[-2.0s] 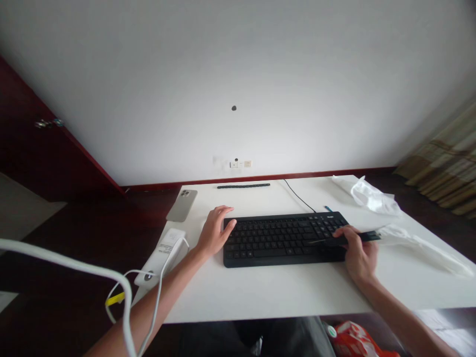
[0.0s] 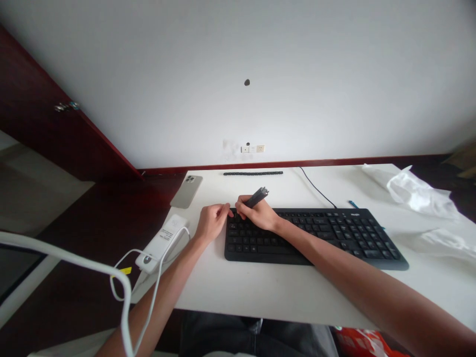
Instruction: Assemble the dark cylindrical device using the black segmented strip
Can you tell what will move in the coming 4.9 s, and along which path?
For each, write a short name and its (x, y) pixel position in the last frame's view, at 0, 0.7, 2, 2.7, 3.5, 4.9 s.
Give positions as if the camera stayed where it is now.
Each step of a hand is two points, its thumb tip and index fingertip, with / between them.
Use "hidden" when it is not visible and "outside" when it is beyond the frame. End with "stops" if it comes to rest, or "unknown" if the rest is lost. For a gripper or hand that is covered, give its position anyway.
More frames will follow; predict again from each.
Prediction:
dark cylindrical keycap puller tool: (255, 198) (249, 204) (234, 213) (230, 217) (233, 211) (228, 208)
left hand: (229, 205)/(231, 218) (229, 206)/(231, 218) (230, 205)/(228, 219) (231, 211)/(227, 217) (230, 216)/(228, 217) (232, 215)/(227, 222)
right hand: (237, 206)/(243, 216) (241, 213)/(236, 215) (242, 215)/(238, 215) (240, 216)/(235, 217) (234, 215)/(238, 217) (238, 212)/(238, 211)

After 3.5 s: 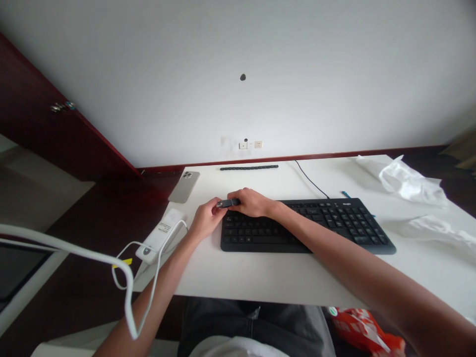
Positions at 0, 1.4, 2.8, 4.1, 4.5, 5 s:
dark cylindrical keycap puller tool: (228, 203) (224, 200) (225, 201) (235, 194) stops
left hand: (225, 208)/(224, 210) (227, 208)/(222, 214) (227, 209)/(226, 212) (226, 208)/(227, 213) (225, 209)/(227, 212) (241, 214)/(242, 203)

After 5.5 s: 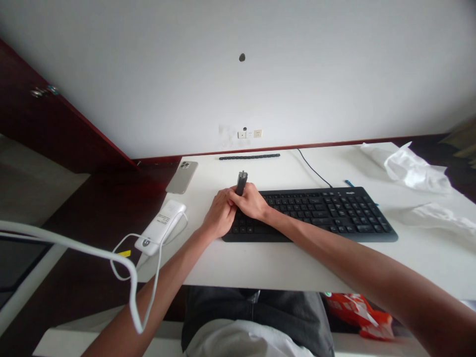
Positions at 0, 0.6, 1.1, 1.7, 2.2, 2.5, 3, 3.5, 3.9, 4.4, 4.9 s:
dark cylindrical keycap puller tool: (241, 184) (250, 176) (251, 177) (247, 178) (236, 188) (236, 189) (232, 192) (226, 195) (227, 200) (231, 207) (224, 199)
left hand: (235, 201)/(242, 191) (234, 202)/(240, 201) (226, 205)/(230, 199) (229, 202)/(230, 202) (221, 196)/(228, 196) (227, 201)/(231, 199) (222, 193)/(228, 201) (221, 194)/(226, 202) (222, 195)/(227, 202) (233, 213)/(229, 204) (233, 212)/(226, 201)
right hand: (231, 194)/(235, 204) (234, 182)/(243, 195) (235, 182)/(244, 195) (234, 183)/(245, 194) (226, 192)/(239, 201) (229, 195)/(236, 202) (240, 197)/(234, 200) (236, 197)/(233, 199) (237, 198)/(231, 199) (241, 200)/(229, 200) (236, 198)/(232, 199)

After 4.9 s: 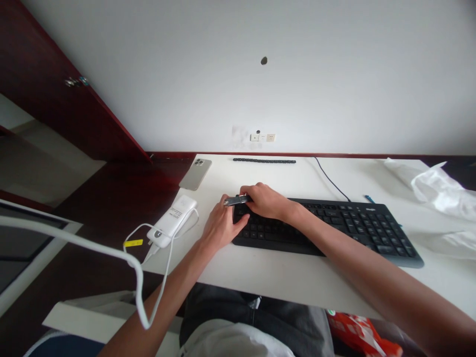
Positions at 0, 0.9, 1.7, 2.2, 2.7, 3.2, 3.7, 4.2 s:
dark cylindrical keycap puller tool: (237, 200) (237, 199) (243, 188) (243, 187) (254, 186) (255, 190) (256, 191) (260, 188)
left hand: (245, 214)/(239, 203) (242, 211)/(240, 204) (244, 215)/(244, 204) (244, 210)/(242, 204) (245, 208)/(244, 204) (247, 205)/(248, 193) (248, 205)/(255, 197) (245, 205)/(253, 194)
right hand: (249, 200)/(244, 201) (247, 202)/(244, 203) (244, 205)/(250, 210) (242, 203)/(246, 208) (242, 194)/(247, 207) (241, 195)/(249, 205) (241, 196)/(249, 206) (245, 193)/(251, 204)

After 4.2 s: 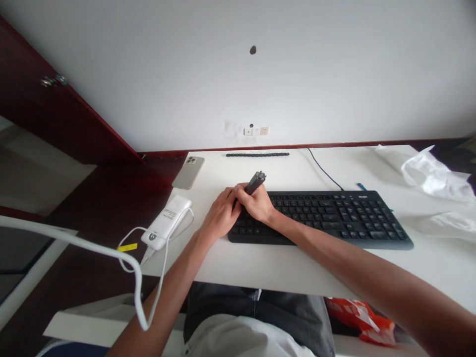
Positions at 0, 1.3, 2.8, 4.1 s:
left hand: (239, 201)/(247, 190) (233, 159)/(230, 156) (231, 167)/(233, 160) (225, 165)/(230, 163)

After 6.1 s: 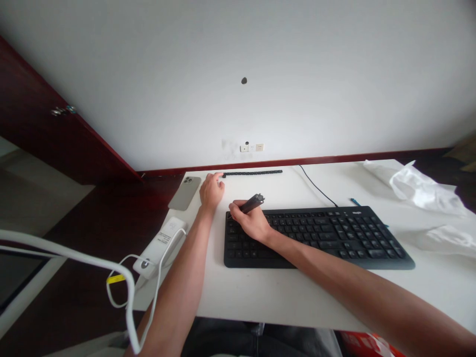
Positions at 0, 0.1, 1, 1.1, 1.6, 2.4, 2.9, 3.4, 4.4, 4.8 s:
dark cylindrical keycap puller tool: (251, 203) (252, 202) (263, 184) (260, 184) (254, 202) (246, 208) (242, 210) (240, 216) (231, 212) (229, 211)
left hand: (219, 183)/(223, 175) (219, 183)/(222, 174) (222, 213)/(229, 209) (227, 215)/(234, 214) (231, 218)/(238, 222) (230, 223)/(233, 231) (231, 219)/(234, 223) (232, 220)/(233, 225) (248, 236)/(239, 217) (248, 236)/(240, 218)
right hand: (231, 206)/(240, 218) (232, 204)/(239, 218) (243, 188)/(241, 194) (243, 190)/(243, 198) (240, 205)/(240, 209) (244, 216)/(237, 217) (245, 214)/(247, 216) (245, 214)/(240, 218) (240, 215)/(240, 215) (240, 215)/(241, 215)

